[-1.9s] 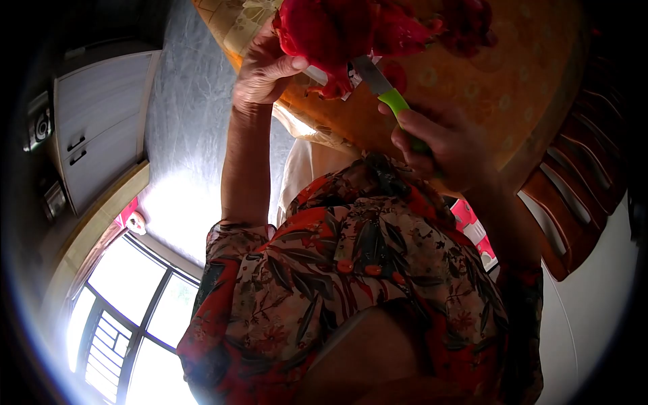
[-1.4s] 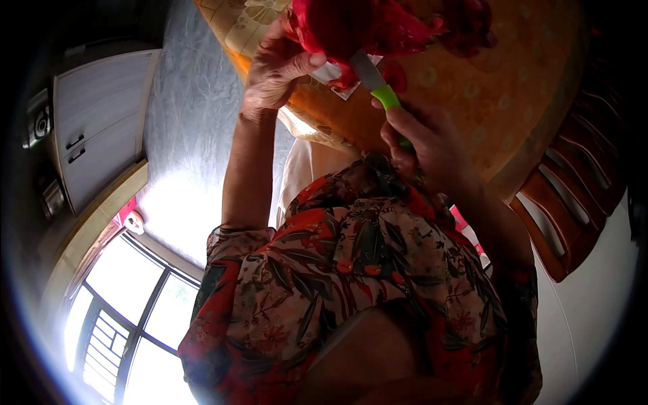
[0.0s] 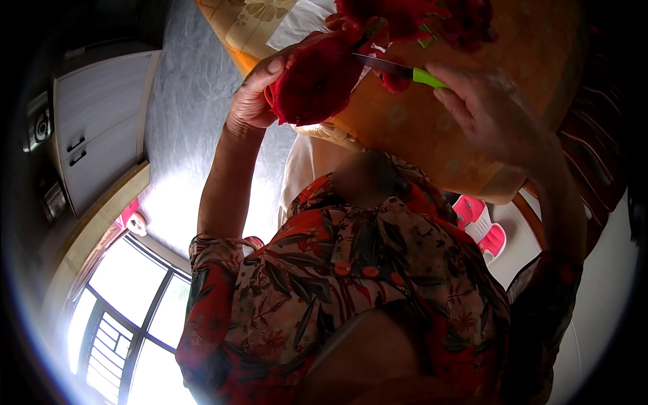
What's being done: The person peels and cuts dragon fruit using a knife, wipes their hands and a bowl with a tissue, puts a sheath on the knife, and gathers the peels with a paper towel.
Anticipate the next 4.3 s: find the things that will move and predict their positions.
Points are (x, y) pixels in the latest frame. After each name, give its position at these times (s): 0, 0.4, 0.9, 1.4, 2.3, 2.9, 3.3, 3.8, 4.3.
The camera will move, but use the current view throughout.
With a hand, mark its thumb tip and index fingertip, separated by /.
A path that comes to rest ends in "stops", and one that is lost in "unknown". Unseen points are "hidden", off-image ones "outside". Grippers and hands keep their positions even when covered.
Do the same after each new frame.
red dragon fruit half: (314, 79) (316, 76) (318, 68) (320, 59) (324, 59) (322, 49) (318, 42) (317, 35) (319, 34)
knife with green handle: (401, 71) (401, 72) (397, 74) (394, 80) (395, 82) (386, 82) (379, 84) (371, 83) (370, 82)
left hand: (274, 63)/(311, 43) (275, 63)/(319, 37) (271, 60)/(310, 28) (264, 55)/(301, 28) (274, 45)/(318, 21) (265, 39)/(301, 11) (258, 32)/(287, 4) (241, 23)/outside (249, 12)/outside
right hand: (441, 90)/(432, 69) (440, 93)/(435, 85) (429, 96)/(426, 99) (418, 102)/(415, 108) (425, 99)/(424, 106) (410, 105)/(413, 119) (400, 107)/(385, 110) (390, 106)/(372, 108) (387, 105)/(372, 106)

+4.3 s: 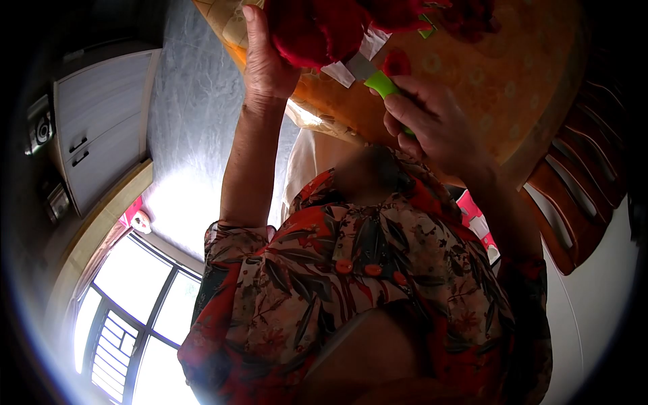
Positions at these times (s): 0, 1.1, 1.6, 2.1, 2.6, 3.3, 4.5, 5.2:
red dragon fruit half: (315, 25) (318, 27) (328, 32) (332, 31) (334, 29) (322, 22) (356, 3) outside
knife with green handle: (368, 73) (375, 77) (388, 82) (385, 84) (385, 86) (375, 81) (480, 83) (521, 28)
left hand: (242, 6)/outside outside (278, 1)/outside (306, 24)/(313, 4) (300, 24)/(318, 3) (327, 26)/(314, 7) outside outside
right hand: (386, 96)/(371, 98) (401, 102)/(388, 110) (414, 106)/(398, 106) (409, 108)/(390, 106) (412, 112)/(390, 108) (401, 107)/(376, 105) (502, 151)/(492, 119) (538, 82)/(536, 44)

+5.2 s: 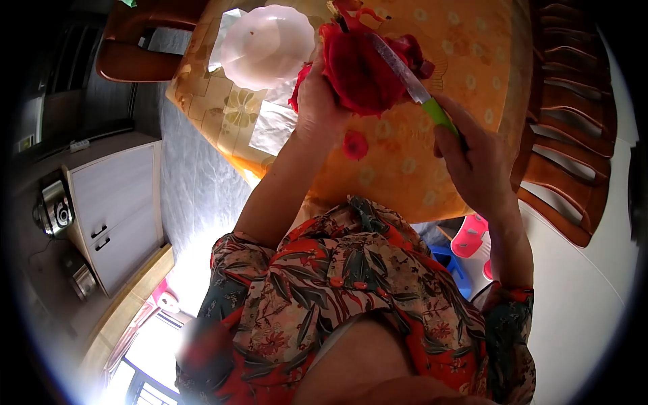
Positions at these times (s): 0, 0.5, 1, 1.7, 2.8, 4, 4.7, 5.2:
red dragon fruit half: (363, 69) (368, 64) (374, 62) (379, 52) (387, 56) (390, 62) (402, 92) (397, 69)
knife with green handle: (417, 91) (414, 80) (408, 93) (452, 90) (407, 83) (426, 116) (448, 91) (477, 74)
left hand: (321, 46)/(346, 36) (325, 39)/(351, 31) (332, 38)/(358, 28) (339, 31)/(362, 20) (345, 32)/(368, 26) (356, 36)/(378, 31) (385, 57)/(405, 61) (372, 39)/(392, 36)
right hand: (443, 131)/(435, 96) (437, 117)/(432, 87) (426, 127)/(422, 101) (476, 139)/(470, 107) (420, 124)/(420, 97) (450, 156)/(445, 130) (487, 119)/(474, 93) (496, 111)/(492, 86)

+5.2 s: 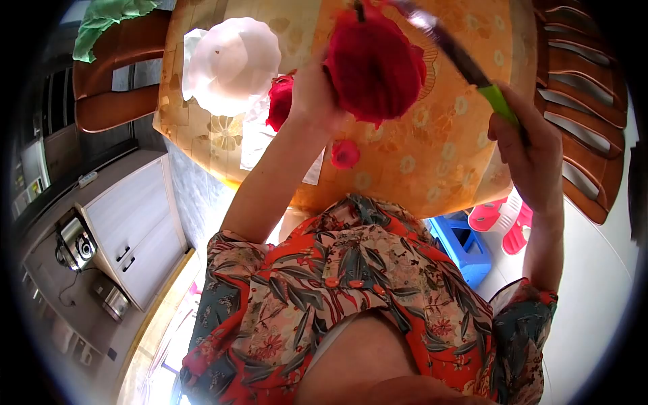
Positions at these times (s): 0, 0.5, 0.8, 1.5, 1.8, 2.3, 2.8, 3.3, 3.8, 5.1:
red dragon fruit half: (373, 69) (347, 43) (299, 54) (306, 38) (319, 36) (340, 38) (357, 42) (350, 47) (354, 48) (360, 52)
knife with green handle: (470, 71) (396, 102) (360, 102) (425, 62) (400, 64) (399, 67) (397, 74) (394, 77) (406, 84) (405, 89)
left hand: (335, 38)/(360, 28) (286, 30)/(318, 1) (245, 53)/(267, 19) (257, 61)/(291, 24) (269, 56)/(302, 22) (286, 55)/(314, 23) (296, 58)/(327, 31) (290, 55)/(329, 26) (289, 61)/(321, 30) (300, 57)/(332, 32)
right hand: (497, 119)/(491, 85) (403, 136)/(391, 119) (365, 139)/(353, 119) (429, 118)/(427, 83) (416, 118)/(417, 81) (413, 115)/(412, 82) (406, 114)/(406, 86) (406, 121)/(406, 90) (412, 128)/(415, 100) (422, 139)/(425, 106)

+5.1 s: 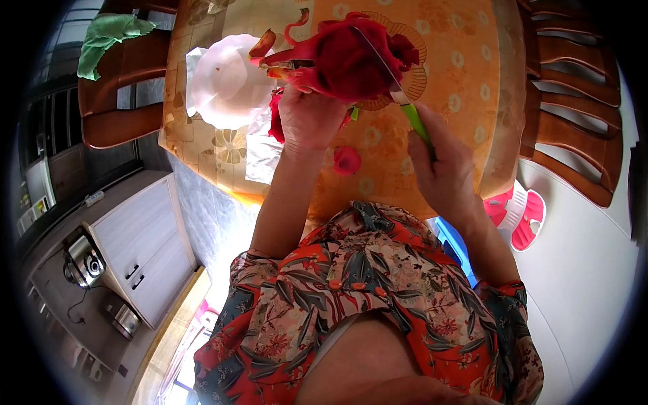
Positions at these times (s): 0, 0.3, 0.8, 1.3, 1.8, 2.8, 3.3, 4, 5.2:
knife with green handle: (396, 89) (393, 87) (388, 95) (400, 90) (401, 87) (397, 106) (404, 100) (392, 103) (400, 94)
right hand: (416, 135)/(416, 103) (412, 133)/(410, 103) (405, 136)/(403, 105) (412, 133)/(414, 105) (413, 136)/(417, 105) (411, 146)/(404, 111) (422, 141)/(420, 110) (421, 144)/(414, 114) (420, 135)/(416, 107)

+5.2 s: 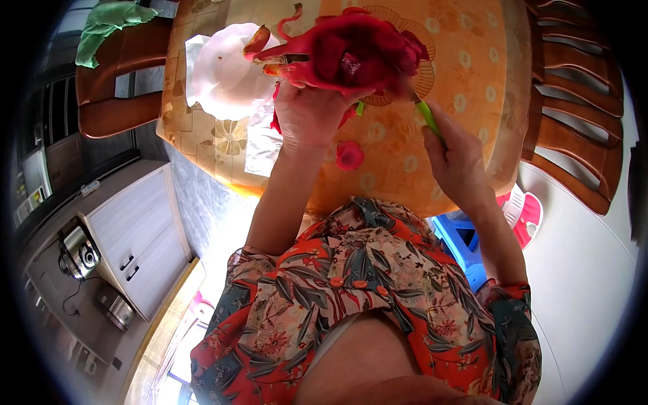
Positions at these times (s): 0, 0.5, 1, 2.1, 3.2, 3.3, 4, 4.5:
red dragon fruit half: (350, 55) (352, 53) (353, 54) (361, 72) (361, 71) (357, 70) (345, 74) (337, 65)
knife with green handle: (410, 91) (391, 109) (409, 110) (409, 105) (426, 99) (429, 101) (422, 101) (417, 96)
left hand: (294, 64)/(326, 35) (290, 66)/(315, 37) (292, 62)/(315, 41) (298, 62)/(336, 46) (299, 70)/(326, 55) (296, 70)/(323, 54) (285, 75)/(313, 61) (276, 68)/(303, 53)
right hand: (428, 134)/(425, 105) (419, 155)/(414, 124) (431, 153)/(429, 123) (445, 136)/(431, 109) (442, 144)/(441, 120) (442, 144)/(442, 121) (447, 141)/(444, 113) (454, 122)/(443, 98)

